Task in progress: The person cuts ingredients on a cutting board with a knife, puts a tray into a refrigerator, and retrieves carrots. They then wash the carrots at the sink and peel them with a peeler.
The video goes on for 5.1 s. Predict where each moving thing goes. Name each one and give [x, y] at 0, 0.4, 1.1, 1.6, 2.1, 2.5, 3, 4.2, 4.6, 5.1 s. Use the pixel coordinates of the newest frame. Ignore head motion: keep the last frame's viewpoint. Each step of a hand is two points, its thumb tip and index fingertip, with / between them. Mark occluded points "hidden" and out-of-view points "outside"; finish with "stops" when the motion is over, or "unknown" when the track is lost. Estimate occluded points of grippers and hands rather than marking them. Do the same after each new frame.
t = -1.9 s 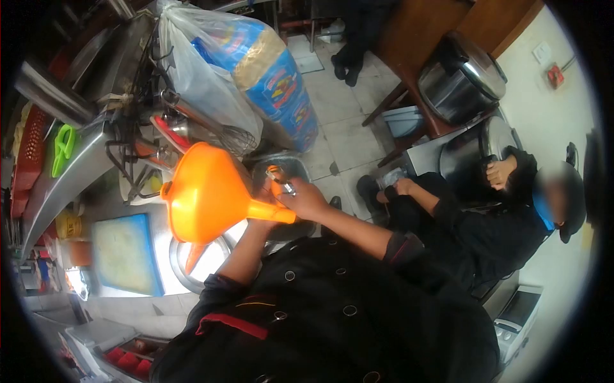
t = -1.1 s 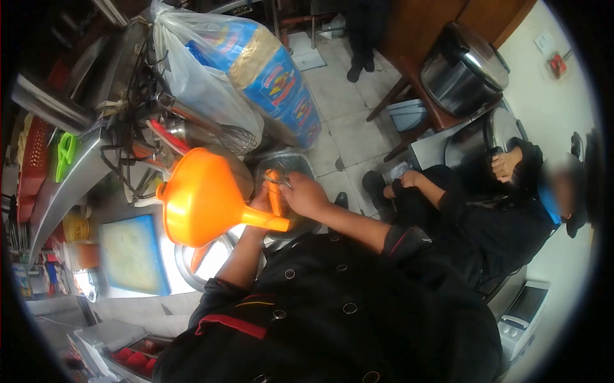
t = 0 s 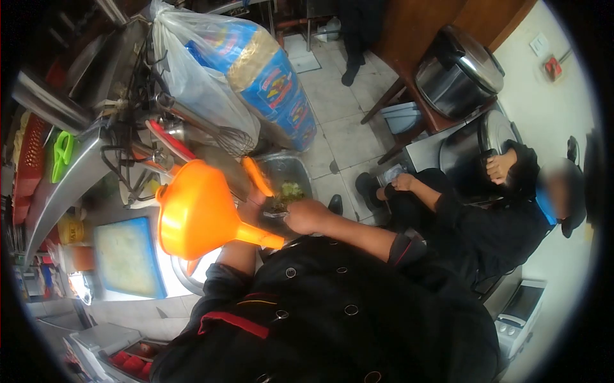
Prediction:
metal vegetable peeler: [275, 215] [273, 193] [266, 200] [276, 179] [280, 178] [280, 180] [277, 175] [276, 199] [284, 180] [284, 177]
slender orange carrot: [257, 177] [265, 189] [256, 189] [275, 193] [273, 190] [273, 191] [272, 190] [255, 178] [271, 189] [263, 202]
left hand: [243, 162]/[257, 160] [258, 178]/[267, 177] [242, 182]/[252, 180] [265, 180]/[282, 175] [264, 177]/[279, 174] [266, 177]/[284, 175] [262, 176]/[278, 172] [234, 166]/[245, 163] [256, 175]/[269, 172] [248, 187]/[258, 184]
right hand: [288, 216]/[295, 214] [279, 198]/[286, 193] [271, 206]/[273, 197] [283, 186]/[289, 181] [282, 182]/[287, 177] [284, 178]/[279, 184] [286, 181]/[285, 164] [291, 204]/[296, 203] [280, 195]/[288, 186] [286, 190]/[289, 184]

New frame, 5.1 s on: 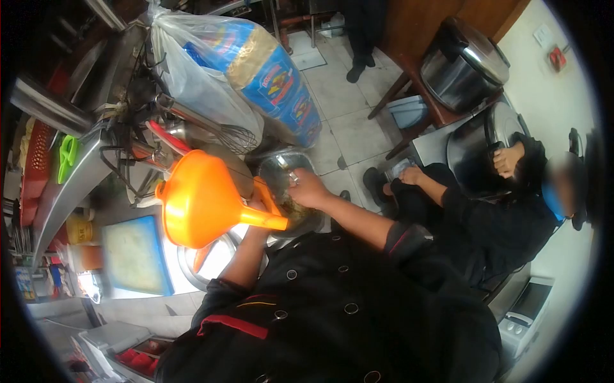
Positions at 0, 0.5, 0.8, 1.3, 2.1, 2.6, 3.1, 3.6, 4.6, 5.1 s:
metal vegetable peeler: [288, 173] [282, 178] [280, 178] [282, 186] [287, 187] [286, 179] [286, 178] [302, 178] [294, 186] [290, 190]
slender orange carrot: [268, 198] [273, 191] [275, 191] [278, 180] [266, 188] [271, 190] [280, 189] [281, 189] [282, 189] [278, 202]
left hand: [253, 184]/[263, 181] [263, 181]/[278, 179] [265, 180]/[280, 179] [269, 161]/[284, 164] [260, 171]/[266, 172] [262, 177]/[274, 177] [275, 176]/[290, 173] [275, 174]/[281, 168] [275, 172]/[288, 169] [273, 181]/[283, 183]
right hand: [290, 186]/[293, 180] [288, 187]/[294, 180] [289, 184]/[294, 180] [290, 187]/[294, 187] [295, 191]/[302, 194] [292, 186]/[298, 186] [295, 185]/[300, 182] [306, 182]/[311, 174] [297, 196]/[299, 196] [303, 201]/[305, 200]

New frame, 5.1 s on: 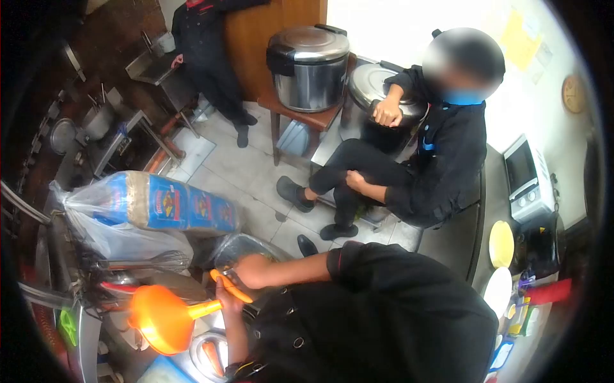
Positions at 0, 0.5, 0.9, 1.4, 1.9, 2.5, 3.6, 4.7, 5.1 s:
metal vegetable peeler: [228, 274] [228, 273] [230, 273] [224, 273] [222, 251] [210, 246] [202, 238] [212, 240] [209, 244]
slender orange carrot: [231, 286] [238, 288] [241, 286] [239, 290] [230, 291] [226, 354] stops
thick tapered orange carrot: [213, 357] [213, 357] [213, 357] [213, 357] [213, 357] [213, 357] hidden [249, 288] [246, 288]
left hand: [217, 274]/[225, 270] [221, 274]/[231, 269] [225, 274]/[234, 265] [227, 280]/[231, 269] [226, 285]/[230, 283] [227, 352]/[217, 350] [192, 349]/[190, 355] [240, 280]/[240, 272] [236, 279]/[237, 273]
right hand: [243, 275]/[246, 273] [244, 279]/[247, 273] [246, 277]/[246, 272] [238, 271]/[237, 266] [229, 255]/[225, 248] [216, 252]/[218, 248] [208, 246]/[212, 246] [226, 241]/[224, 238] [224, 244]/[222, 242]

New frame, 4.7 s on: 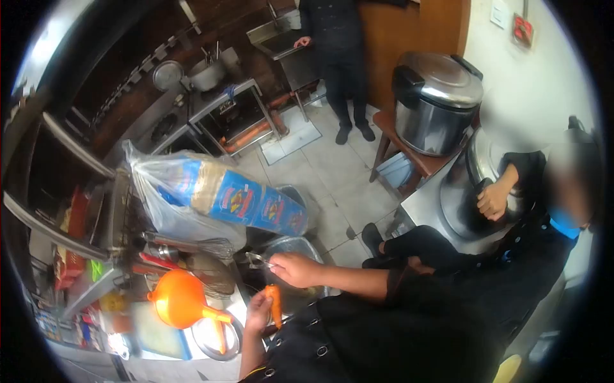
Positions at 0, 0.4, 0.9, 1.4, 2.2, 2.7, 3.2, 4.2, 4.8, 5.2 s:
metal vegetable peeler: [261, 260] [256, 263] [250, 259] [265, 258] [247, 270] [263, 257] [249, 232] [238, 294] [249, 263] [287, 253]
thick tapered orange carrot: [274, 305] [272, 304] [264, 306] [260, 309] [258, 306] [257, 303] [257, 299] [248, 292] [249, 287] [256, 283]
left hand: [271, 296]/[275, 289] [268, 293]/[273, 287] [259, 294]/[266, 288] [252, 296]/[261, 292] [254, 296]/[260, 289] [248, 288]/[260, 285] [247, 284]/[260, 281] [238, 282]/[250, 272] [241, 279]/[248, 271] [246, 273]/[254, 266]
right hand: [273, 268]/[273, 263] [269, 270]/[270, 266] [262, 271]/[265, 268] [272, 270]/[274, 265] [256, 278]/[258, 272] [272, 263]/[270, 258] [263, 240]/[259, 235] [251, 299]/[249, 288] [260, 270]/[257, 259] [291, 253]/[291, 249]

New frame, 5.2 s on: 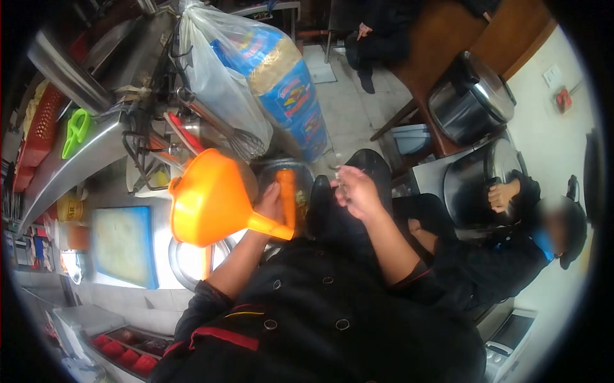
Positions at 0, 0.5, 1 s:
metal vegetable peeler: [335, 169] [302, 177] [304, 173]
left hand: [278, 181]/[287, 175] [282, 172]/[293, 164] [281, 170]/[296, 165]
right hand: [342, 170]/[338, 166] [310, 192]/[314, 170] [314, 182]/[307, 175]

